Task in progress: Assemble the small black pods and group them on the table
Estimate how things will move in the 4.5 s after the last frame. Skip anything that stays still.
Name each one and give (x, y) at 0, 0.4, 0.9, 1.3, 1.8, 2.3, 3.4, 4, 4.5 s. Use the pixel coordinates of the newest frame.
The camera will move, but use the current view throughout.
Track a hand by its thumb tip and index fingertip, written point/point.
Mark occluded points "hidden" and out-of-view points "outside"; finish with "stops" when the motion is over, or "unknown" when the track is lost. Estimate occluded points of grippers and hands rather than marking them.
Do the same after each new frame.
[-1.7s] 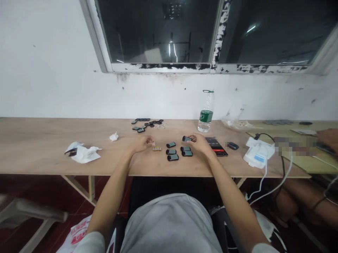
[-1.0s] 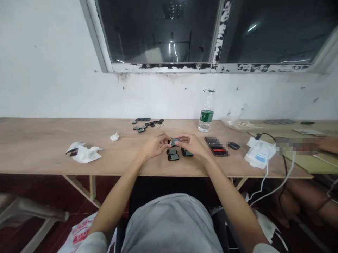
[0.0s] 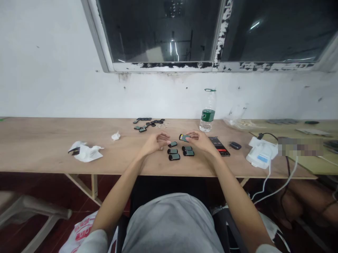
small black pod: (183, 138) (194, 144) (185, 143) stops
small black pod: (187, 148) (187, 148) (187, 148) (186, 147) (179, 137) (174, 141) (174, 142) (187, 146) (185, 148)
tiny metallic cylinder: (155, 148) (155, 148) (155, 148) (155, 148) (155, 148) (169, 140) hidden hidden hidden
left hand: (171, 143)/(169, 139) (161, 142)/(159, 140) (154, 153)/(154, 148) (154, 152)/(154, 148) (153, 151)/(154, 148) (170, 142)/(171, 140) (172, 145)/(169, 142) (160, 148)/(159, 145) (157, 151)/(157, 148)
right hand: (186, 139)/(186, 136) (196, 144)/(196, 143) (189, 148)/(191, 150) (188, 147)/(191, 147) (182, 137)/(183, 136) (176, 140)/(177, 140) (176, 141)/(176, 140) (189, 145)/(190, 146) (190, 153)/(194, 154)

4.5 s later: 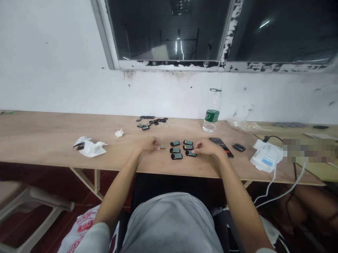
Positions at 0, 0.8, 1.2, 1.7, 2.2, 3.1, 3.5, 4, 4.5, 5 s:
small black pod: (191, 153) (190, 152) (185, 144) (180, 140) (179, 142) (190, 150) (190, 153) hidden hidden hidden
tiny metallic cylinder: (160, 147) (159, 147) (165, 144) (174, 140) hidden hidden hidden hidden hidden hidden
left hand: (159, 149)/(159, 147) (159, 149)/(158, 147) (169, 145)/(168, 143) (177, 143)/(177, 141) (179, 145)/(174, 143) (165, 145)/(163, 144) (166, 148)/(163, 146) (164, 150)/(163, 147) (163, 149)/(162, 147) (165, 144)/(165, 143)
right hand: (192, 153)/(196, 153) (191, 153)/(193, 150) (184, 143)/(185, 142) (182, 139)/(183, 138) (181, 141)/(181, 140) (192, 150)/(194, 148) (190, 153)/(194, 151) (180, 156)/(177, 157) (178, 162)/(179, 159) (178, 151)/(177, 150)

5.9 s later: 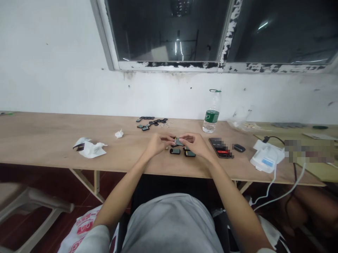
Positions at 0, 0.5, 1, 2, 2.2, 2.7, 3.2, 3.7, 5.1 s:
small black pod: (178, 141) (177, 148) (177, 156) stops
left hand: (176, 143)/(175, 142) (174, 152)/(172, 148) (167, 150)/(165, 146) (167, 151)/(167, 148) (167, 151)/(167, 150) (168, 150)/(166, 148) (173, 145)/(173, 146) (174, 151)/(169, 147) (168, 150)/(168, 148)
right hand: (179, 140)/(179, 140) (176, 147)/(175, 146) (177, 154)/(178, 155) (176, 151)/(179, 152) (176, 151)/(179, 150) (177, 148)/(179, 146) (176, 144)/(179, 143) (175, 147)/(177, 146) (176, 145)/(174, 144)

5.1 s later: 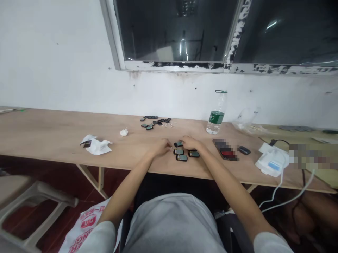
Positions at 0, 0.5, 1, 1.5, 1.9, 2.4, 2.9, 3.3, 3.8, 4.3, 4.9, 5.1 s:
left hand: (172, 149)/(171, 147) (174, 140)/(174, 139) (177, 140)/(178, 139) (178, 147)/(176, 141) (180, 152)/(183, 147) (182, 157)/(182, 155) (181, 153)/(181, 151) (179, 153)/(181, 151) (179, 150)/(179, 147) (168, 145)/(165, 148) (168, 147)/(166, 149) (170, 143)/(170, 146)
right hand: (180, 144)/(178, 144) (178, 140)/(178, 140) (182, 138)/(180, 139) (181, 143)/(179, 142) (183, 144)/(182, 144) (191, 142)/(186, 140) (190, 154)/(188, 147) (188, 153)/(184, 148) (190, 150)/(187, 144) (196, 149)/(198, 151) (194, 157)/(197, 155) (193, 158)/(195, 154)

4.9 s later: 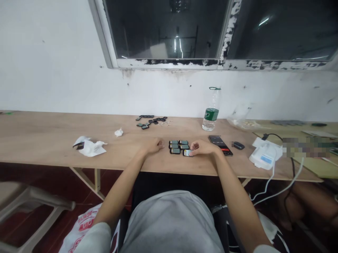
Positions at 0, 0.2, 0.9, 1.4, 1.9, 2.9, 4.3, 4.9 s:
small black pod: (185, 147) (185, 147) (185, 147) (185, 147) (185, 147) (184, 146) (180, 141) (180, 139)
small black pod: (187, 153) (187, 154) (182, 143) (182, 140) (181, 141) (186, 152) stops
left hand: (164, 146)/(161, 148) (166, 142)/(166, 145) (177, 143)/(182, 140) (171, 140)/(180, 138) (173, 138)/(177, 137) (164, 145)/(166, 143) (175, 142)/(180, 140) (171, 140)/(179, 139)
right hand: (189, 155)/(192, 152) (189, 155)/(190, 151) (182, 144)/(180, 141) (182, 141)/(181, 139) (182, 143)/(182, 140) (187, 145)/(192, 149) (179, 142)/(179, 140) (179, 140)/(180, 138)

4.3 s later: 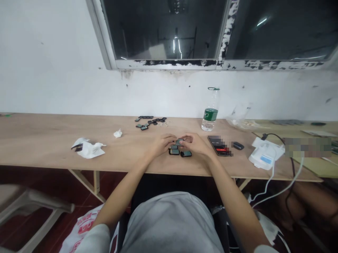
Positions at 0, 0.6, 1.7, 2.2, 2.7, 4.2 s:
small black pod: (179, 142) (179, 140) (185, 146) hidden hidden hidden
small black pod: (174, 152) (174, 152) (174, 152) (174, 151) (173, 153) (175, 140)
left hand: (174, 142)/(179, 140) (170, 141)/(178, 140) (158, 147)/(161, 141) (160, 145)/(162, 141) (161, 143)/(163, 141) (171, 141)/(175, 139)
right hand: (178, 143)/(178, 140) (178, 141)/(179, 139) (188, 146)/(188, 145) (178, 149)/(179, 151) (176, 154)/(180, 152) (177, 140)/(178, 139)

